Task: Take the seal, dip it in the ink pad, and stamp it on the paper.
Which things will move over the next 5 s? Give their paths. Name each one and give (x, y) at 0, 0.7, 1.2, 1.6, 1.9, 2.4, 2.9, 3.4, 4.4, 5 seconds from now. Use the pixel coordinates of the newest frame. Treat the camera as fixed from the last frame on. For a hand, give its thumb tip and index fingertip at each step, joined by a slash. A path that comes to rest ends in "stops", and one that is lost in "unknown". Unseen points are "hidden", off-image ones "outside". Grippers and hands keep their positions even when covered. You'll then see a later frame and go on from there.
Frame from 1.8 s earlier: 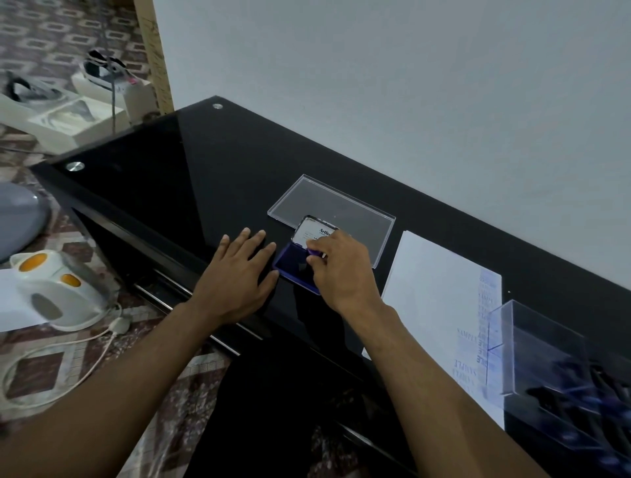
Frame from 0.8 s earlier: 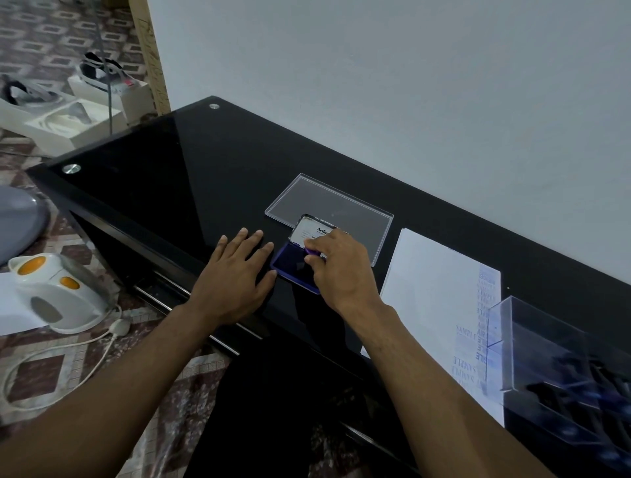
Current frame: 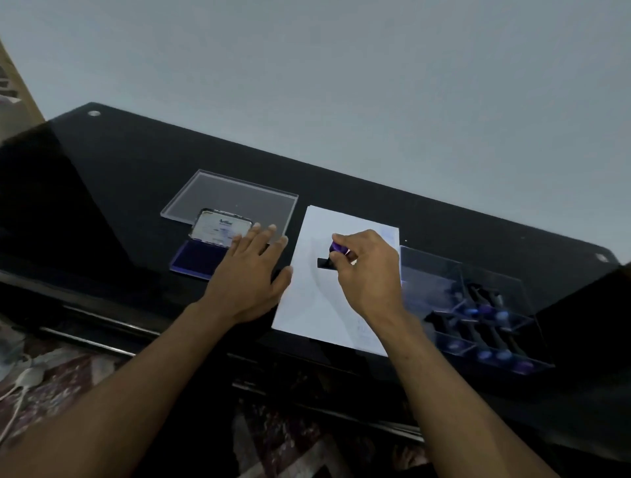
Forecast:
black stamp with purple cap: (332, 256) (383, 266) (378, 268) (375, 269) (375, 269) (374, 270) (373, 270) (374, 269) (399, 257) (401, 257)
left hand: (290, 266)/(284, 234) (354, 275)/(346, 248) (349, 276)/(345, 252) stops
right hand: (335, 249)/(337, 233) (385, 258)/(389, 245) (380, 261)/(383, 255) (375, 261)/(380, 249) (374, 261)/(378, 249) (377, 260)/(378, 257) (377, 261)/(377, 256) (378, 260)/(377, 255) (409, 251)/(417, 244) (413, 252)/(418, 245)

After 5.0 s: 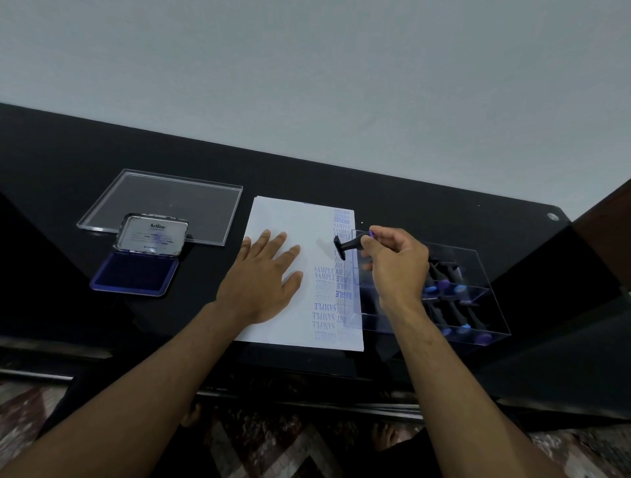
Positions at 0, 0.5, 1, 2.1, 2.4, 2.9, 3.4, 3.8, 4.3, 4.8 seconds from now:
black stamp with purple cap: (353, 243) (351, 244) (275, 247) (114, 259) (116, 261) (118, 261) (119, 261) (118, 260) (118, 260) (188, 246)
left hand: (300, 271)/(296, 243) (299, 271)/(296, 243) (235, 266)/(230, 232) (83, 289)/(79, 257) (84, 289)/(82, 260) (86, 289)/(81, 260) (86, 289)/(81, 261) (86, 289)/(81, 262) (85, 289)/(82, 261) (147, 268)/(139, 237)
right hand: (364, 237)/(369, 229) (363, 239)/(369, 229) (288, 238)/(293, 224) (112, 253)/(109, 239) (111, 254)/(109, 240) (111, 253)/(112, 238) (113, 252)/(112, 238) (113, 253)/(114, 238) (114, 252)/(114, 241) (188, 241)/(187, 221)

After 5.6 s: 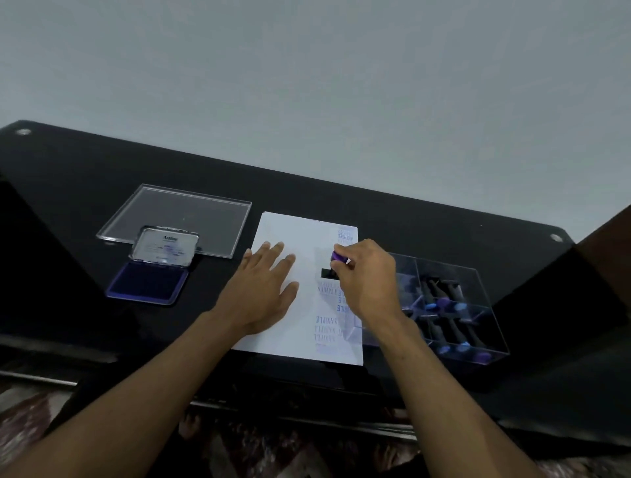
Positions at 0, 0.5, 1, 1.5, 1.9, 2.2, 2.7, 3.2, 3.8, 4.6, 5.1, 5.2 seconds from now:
black stamp with purple cap: (334, 266) (331, 266) (328, 266) (328, 266) (328, 267) (328, 267) (328, 267) (328, 267) (333, 261) (350, 260) (376, 253) (390, 256)
left hand: (295, 282)/(292, 253) (302, 276)/(299, 250) (301, 276)/(299, 252) (302, 276)/(299, 252) (301, 276)/(298, 253) (301, 277)/(298, 254) (301, 277)/(298, 253) (301, 277)/(299, 252) (301, 277)/(299, 252) (301, 277)/(299, 252) (314, 275)/(311, 248) (328, 274)/(323, 246)
right hand: (333, 258)/(339, 246) (331, 259)/(336, 247) (328, 258)/(335, 246) (328, 259)/(332, 251) (330, 255)/(332, 258) (333, 255)/(332, 257) (335, 257)/(332, 262) (335, 256)/(333, 262) (337, 253)/(342, 242) (363, 249)/(366, 240) (394, 250)/(395, 244) (407, 251)/(410, 244)

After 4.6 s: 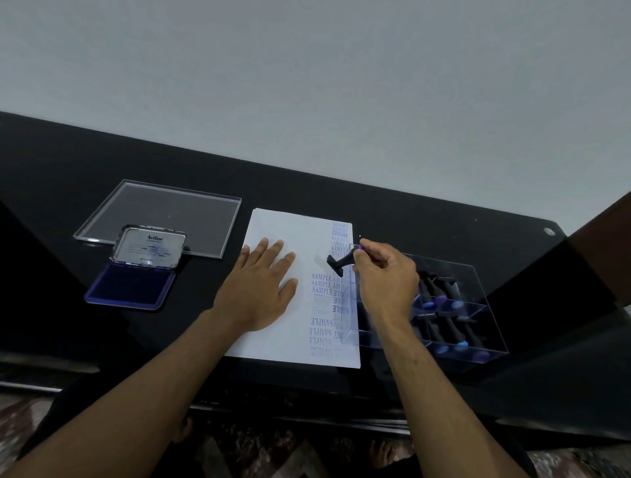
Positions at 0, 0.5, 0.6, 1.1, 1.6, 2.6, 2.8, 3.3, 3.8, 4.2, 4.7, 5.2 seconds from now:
black stamp with purple cap: (346, 260) (371, 252) (385, 254) (400, 276) (389, 280) (392, 284) stops
black stamp with blue cap: hidden hidden (403, 331) (403, 331) (403, 331) (403, 331) (403, 331) (397, 319) (400, 306) (398, 296) (235, 275) (110, 272)
left hand: (295, 278)/(292, 251) (308, 276)/(304, 247) (323, 275)/(317, 244) (369, 290)/(364, 261) (365, 290)/(361, 264) (372, 315)/(369, 282) (371, 315)/(370, 283) (371, 315)/(371, 283) (370, 312)/(371, 283) (358, 311)/(355, 274) (189, 306)/(189, 268) (73, 315)/(73, 282)
right hand: (359, 248)/(362, 238) (391, 249)/(392, 242) (405, 249)/(408, 242) (402, 280)/(403, 268) (401, 282)/(397, 281) (411, 320)/(394, 326) (411, 322)/(389, 326) (392, 324)/(392, 311) (400, 304)/(396, 290) (399, 296)/(394, 285) (241, 274)/(235, 256) (112, 269)/(105, 252)

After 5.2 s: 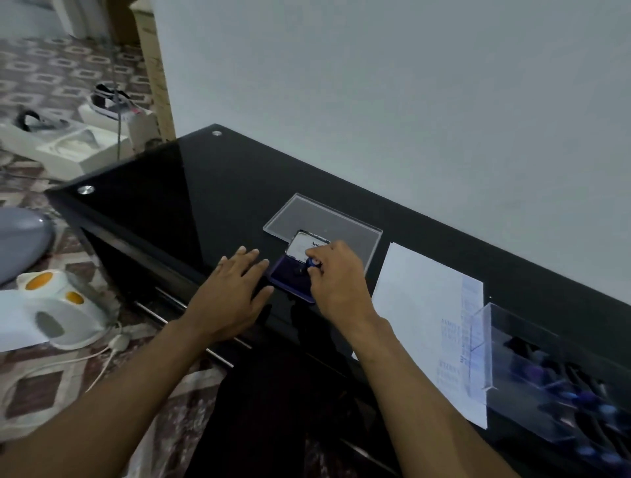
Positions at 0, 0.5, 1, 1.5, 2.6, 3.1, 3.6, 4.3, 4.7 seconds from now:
black stamp with blue cap: (310, 265) (300, 268) (300, 268) (299, 268) (300, 268) (365, 283) (465, 314) stops
left hand: (271, 287)/(264, 262) (268, 280)/(265, 257) (269, 281)/(265, 258) (269, 281)/(265, 258) (269, 281)/(266, 257) (328, 281)/(321, 256) (414, 311)/(409, 282) (430, 310)/(423, 284) (428, 311)/(422, 285)
right hand: (312, 263)/(307, 248) (301, 263)/(299, 250) (300, 261)/(299, 250) (303, 261)/(301, 254) (301, 261)/(301, 253) (374, 278)/(366, 275) (478, 309)/(469, 309) (479, 300)/(473, 306) (474, 299)/(467, 303)

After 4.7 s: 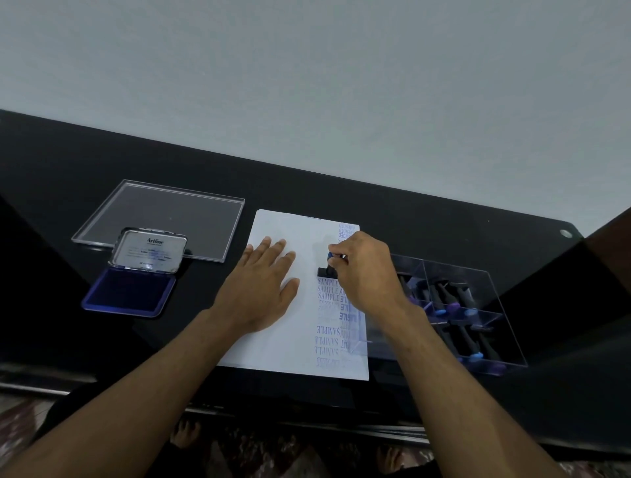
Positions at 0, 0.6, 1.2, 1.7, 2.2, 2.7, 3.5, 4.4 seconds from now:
black stamp with blue cap: (330, 265) (329, 266) (329, 267) (329, 267) (331, 261) (354, 257) (355, 256) (189, 266)
left hand: (296, 278)/(292, 250) (297, 277)/(292, 250) (297, 278)/(292, 251) (297, 278)/(292, 250) (297, 278)/(292, 250) (296, 278)/(292, 249) (296, 279)/(291, 250) (137, 296)/(133, 263)
right hand: (337, 251)/(334, 256) (337, 258)/(335, 263) (337, 257)/(331, 253) (336, 257)/(331, 253) (342, 250)/(336, 250) (372, 249)/(369, 241) (373, 249)/(371, 241) (201, 253)/(192, 241)

